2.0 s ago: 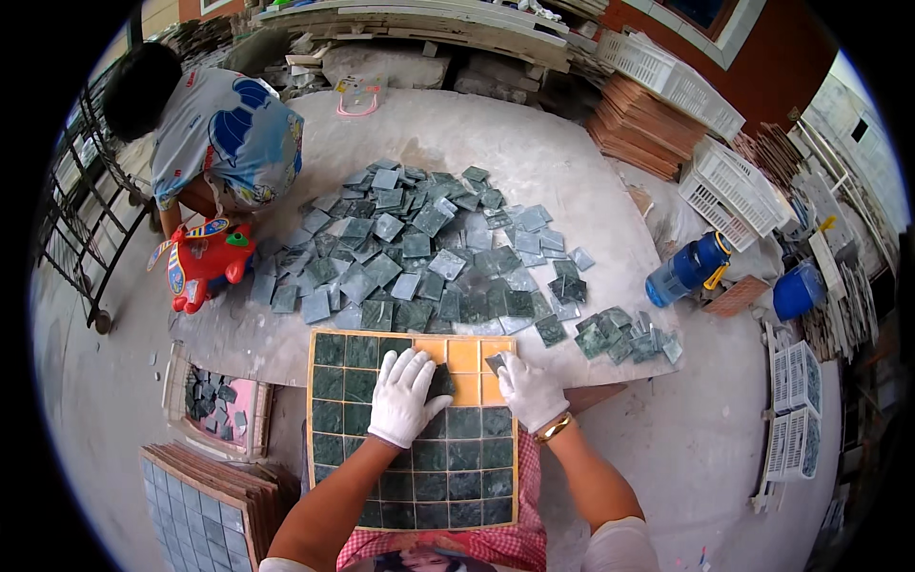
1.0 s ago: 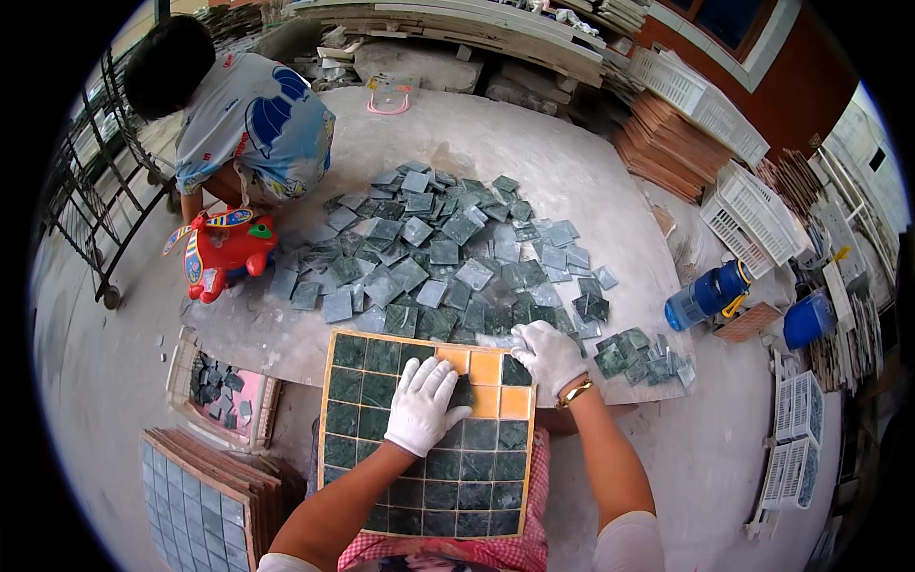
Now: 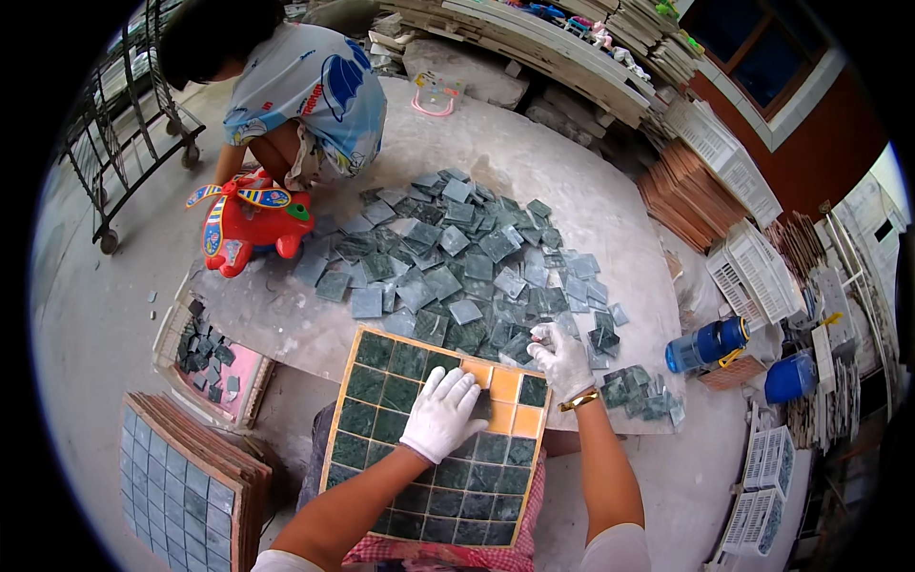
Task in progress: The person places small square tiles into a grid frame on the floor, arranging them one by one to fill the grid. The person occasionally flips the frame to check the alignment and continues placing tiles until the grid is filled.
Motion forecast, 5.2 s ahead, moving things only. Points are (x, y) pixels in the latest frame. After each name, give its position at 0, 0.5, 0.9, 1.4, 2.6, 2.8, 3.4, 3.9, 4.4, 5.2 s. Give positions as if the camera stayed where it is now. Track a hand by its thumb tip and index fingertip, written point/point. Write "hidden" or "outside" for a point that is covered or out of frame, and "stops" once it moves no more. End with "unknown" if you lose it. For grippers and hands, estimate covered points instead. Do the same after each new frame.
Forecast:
dark green square tile: (542, 340) (504, 375) stops
dark green square tile: hidden hidden hidden (511, 323) (523, 421) (527, 420) (525, 417) (525, 418) (547, 422) (526, 421)
small stack of green tiles: (478, 405) (471, 401) (481, 411) (482, 409) (459, 392) stops
left hand: (483, 423)/(474, 386) (477, 422)/(469, 386) (483, 431)/(478, 393) (489, 429)/(477, 389) (472, 410)/(448, 372) stops
right hand: (528, 348)/(534, 335) (507, 387)/(510, 353) (495, 378)/(499, 351) (495, 329)/(503, 318) (524, 418)/(518, 401) (505, 439)/(520, 425) (511, 421)/(522, 401) (516, 417)/(526, 397) (564, 423)/(566, 412) (522, 437)/(539, 416)

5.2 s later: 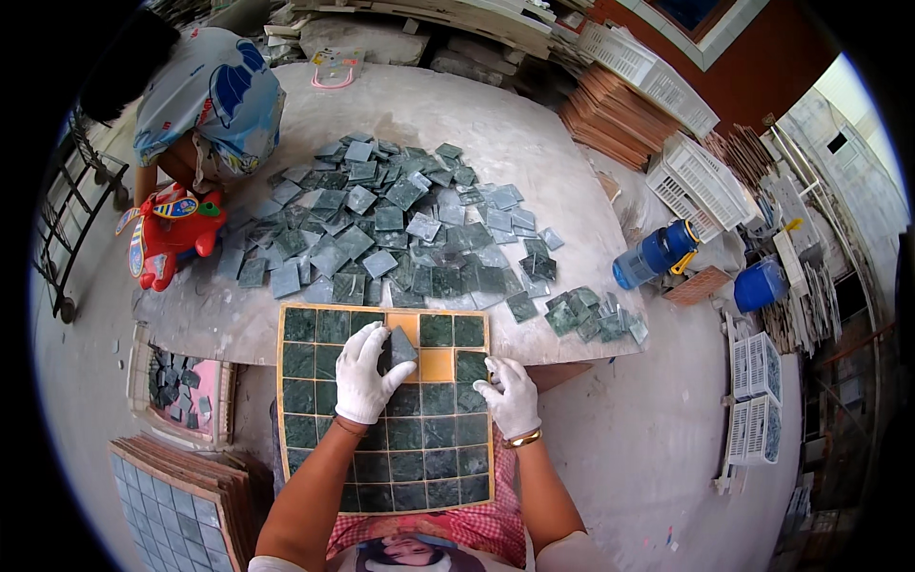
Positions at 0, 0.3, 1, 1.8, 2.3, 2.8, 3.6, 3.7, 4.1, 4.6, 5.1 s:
dark green square tile: hidden hidden hidden hidden hidden hidden (398, 278) (422, 333) (404, 366) stops
small stack of green tiles: (397, 349) (395, 349) (398, 350) (403, 353) (349, 362) (356, 411) (261, 293) stops
left hand: (413, 366)/(385, 330) (411, 365)/(384, 330) (414, 367)/(385, 332) (419, 370)/(392, 335) (371, 378)/(335, 347) (376, 427)/(342, 388) (271, 301)/(256, 287) stops
right hand: (476, 385)/(489, 359) (469, 380)/(486, 354) (490, 318)/(495, 304) (483, 295)/(487, 260) (413, 345)/(418, 302) (418, 343)/(414, 310) (404, 287)/(414, 273) (430, 341)/(432, 321) (420, 378)/(418, 347) (357, 282)/(363, 258) (365, 259)/(371, 242)

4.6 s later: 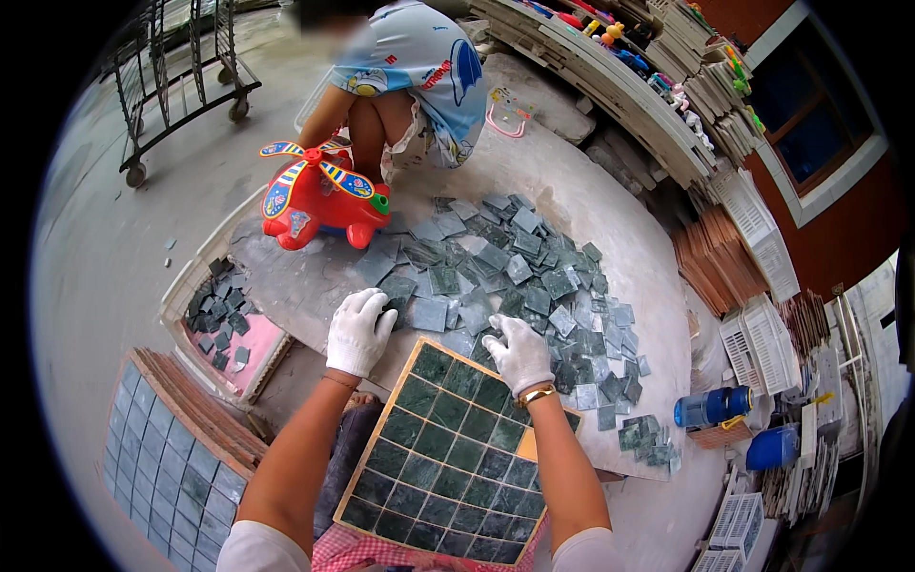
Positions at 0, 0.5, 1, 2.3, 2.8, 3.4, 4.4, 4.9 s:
small stack of green tiles: (392, 309) (392, 309) (389, 309) (377, 311) (382, 308) (361, 305) (393, 315) (393, 315)
left hand: (391, 313)/(383, 298) (394, 314)/(387, 301) (391, 310)/(385, 302) (367, 297)/(366, 289) (370, 300)/(366, 289) (360, 295)/(361, 286) (459, 372)/(455, 317) (498, 568)/(523, 536)
right hand: (487, 340)/(499, 321) (501, 323)/(508, 308) (492, 311)/(499, 314) (527, 423)/(554, 395) (365, 474)/(386, 418) (527, 411)/(577, 393) (554, 513)/(574, 504) (589, 529)/(596, 518)

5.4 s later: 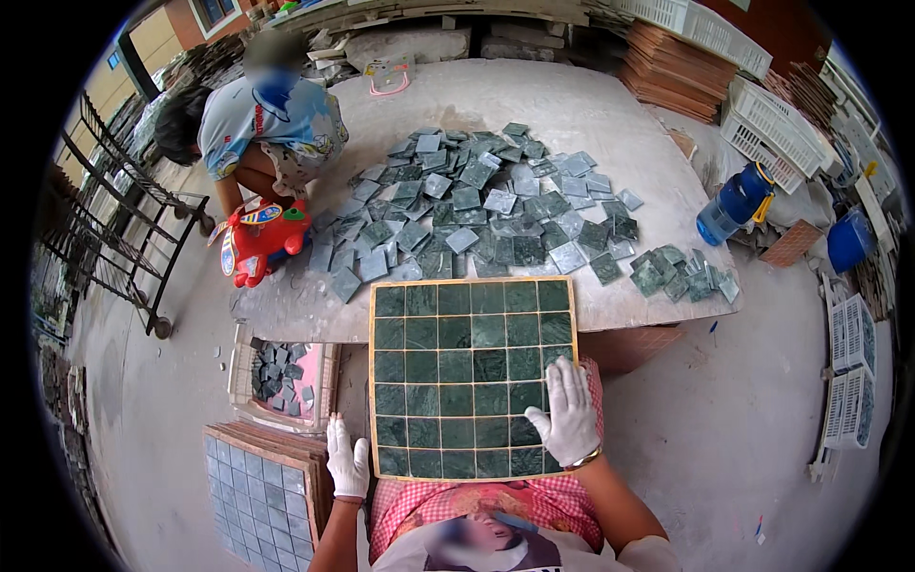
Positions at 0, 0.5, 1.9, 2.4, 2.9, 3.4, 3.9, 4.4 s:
yellow grid frame: (473, 382) (473, 382) (474, 382) (472, 382) (465, 379) (448, 385) stops
left hand: (361, 439)/(336, 416) (327, 414)/(312, 389) (425, 491)/(419, 476) (421, 495)/(410, 488) (389, 477)/(379, 461) (383, 471)/(375, 457) (385, 468)/(377, 455) (382, 458)/(374, 445)
right hand: (531, 414)/(552, 374) (405, 499)/(383, 466) (580, 423)/(584, 401) (582, 422)/(585, 402) (470, 451)/(462, 432) (429, 479)/(410, 474) (432, 506)/(414, 501) (426, 477)/(417, 471)

